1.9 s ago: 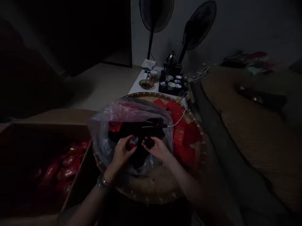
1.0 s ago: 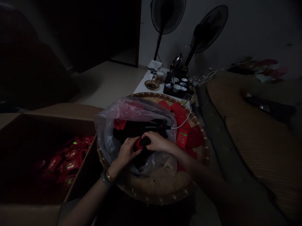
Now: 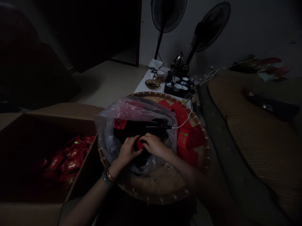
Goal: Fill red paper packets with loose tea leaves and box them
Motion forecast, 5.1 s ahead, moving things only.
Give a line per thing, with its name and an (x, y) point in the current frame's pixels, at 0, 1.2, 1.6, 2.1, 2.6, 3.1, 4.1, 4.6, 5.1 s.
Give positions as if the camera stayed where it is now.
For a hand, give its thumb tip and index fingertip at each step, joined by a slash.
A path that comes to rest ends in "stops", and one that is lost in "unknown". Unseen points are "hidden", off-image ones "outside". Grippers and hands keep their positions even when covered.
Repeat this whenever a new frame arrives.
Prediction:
red tea packet: (140, 145) (138, 145) (138, 145) (139, 145) (139, 147) (140, 146) (147, 146) (146, 145) (144, 150)
left hand: (141, 149)/(140, 137) (139, 148)/(141, 138) (139, 148)/(140, 137) (139, 148)/(140, 137) (140, 149)/(140, 139) (140, 149)/(140, 138) (145, 152)/(145, 147) (145, 151)/(145, 146) (147, 153)/(148, 148)
right hand: (145, 143)/(139, 141) (150, 141)/(148, 139) (145, 141)/(144, 137) (142, 144)/(139, 136) (142, 144)/(138, 146) (143, 145)/(140, 141) (152, 144)/(153, 145) (156, 145)/(157, 131) (150, 148)/(148, 147)

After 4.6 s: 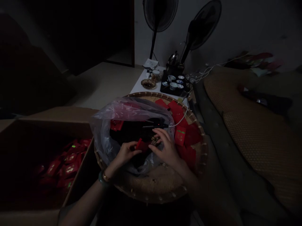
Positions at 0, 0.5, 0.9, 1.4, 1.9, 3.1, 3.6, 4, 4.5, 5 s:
red tea packet: (142, 146) (140, 150) (140, 150) (141, 152) (143, 150) (138, 154) (138, 151) (136, 152) (135, 151) (140, 151)
left hand: (142, 151)/(141, 146) (144, 153)/(144, 148) (142, 154)/(144, 149) (143, 153)/(144, 149) (143, 154)/(143, 147) (142, 158)/(143, 153) (144, 156)/(143, 152) (142, 155)/(142, 148) (141, 155)/(140, 147) (143, 158)/(139, 156)
right hand: (151, 145)/(151, 131) (145, 148)/(143, 147) (142, 159)/(141, 146) (147, 143)/(144, 141) (151, 143)/(146, 145) (143, 152)/(141, 153) (146, 148)/(144, 149) (154, 136)/(151, 136) (141, 157)/(138, 155) (138, 152)/(140, 150)

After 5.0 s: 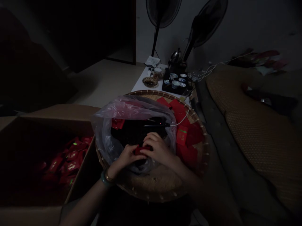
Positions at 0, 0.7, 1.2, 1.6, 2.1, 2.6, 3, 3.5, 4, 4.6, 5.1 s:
red tea packet: (142, 150) (143, 148) (144, 147) (142, 142) (141, 138) (150, 137) (150, 139) (149, 137) (151, 139) (149, 137) (149, 143)
left hand: (145, 157)/(140, 155) (144, 137)/(144, 139) (150, 145)/(148, 144) (148, 143)/(146, 140) (148, 139)/(144, 137) (158, 138)/(154, 137) (158, 139)/(154, 138) (158, 137)/(153, 136) (158, 139)/(154, 138) (157, 138)/(153, 136) (152, 134)/(150, 132)
right hand: (140, 151)/(142, 149) (145, 138)/(147, 139) (141, 137)/(142, 137) (151, 126)/(150, 116) (157, 134)/(153, 123) (153, 132)/(151, 126) (153, 132)/(151, 125) (154, 133)/(152, 125) (153, 133)/(152, 127) (155, 126)/(155, 117) (150, 132)/(150, 135)

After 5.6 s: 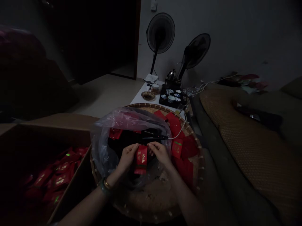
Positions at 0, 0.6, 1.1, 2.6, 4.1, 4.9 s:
red tea packet: hidden hidden hidden (144, 156) (147, 155) (137, 157)
left hand: (141, 144)/(143, 148) (131, 142)/(135, 142) unknown
right hand: (148, 145)/(147, 145) (143, 156)/(145, 154) (122, 139)/(120, 137) (144, 152)/(141, 145) (150, 156)/(150, 159) unknown

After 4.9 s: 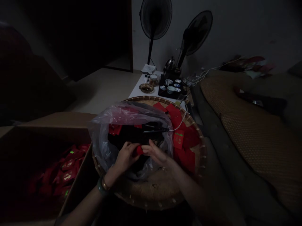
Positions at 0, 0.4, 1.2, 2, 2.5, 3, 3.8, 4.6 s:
red tea packet: (139, 151) (132, 147) (133, 147) (132, 150) (136, 150) (134, 149) (136, 151) (135, 152)
left hand: (138, 155)/(141, 145) (136, 149)/(132, 139) (130, 147)/(135, 141) (132, 148)/(132, 139) (135, 148)/(135, 147) (135, 148)/(136, 140) (137, 151)/(139, 144) (135, 152)/(137, 145)

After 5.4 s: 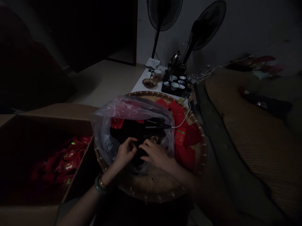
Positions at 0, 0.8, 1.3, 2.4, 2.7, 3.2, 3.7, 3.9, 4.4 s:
red tea packet: (135, 148) (136, 150) (140, 146) (139, 148) (145, 149) (147, 148) (147, 147) (146, 148) (143, 148)
left hand: (135, 148)/(137, 141) (136, 150)/(136, 145) (141, 156)/(139, 137) (143, 151)/(145, 145) (146, 152)/(146, 149) (147, 161)/(147, 152) (147, 161)/(148, 150) (147, 159)/(148, 150) (145, 149)/(144, 147)
right hand: (143, 156)/(139, 149) (140, 154)/(137, 147) (145, 147)/(144, 148) (156, 142)/(153, 133) (148, 149)/(147, 147) (147, 150)/(149, 148) (145, 148)/(147, 146) (144, 149)/(145, 149) (147, 142)/(146, 138)

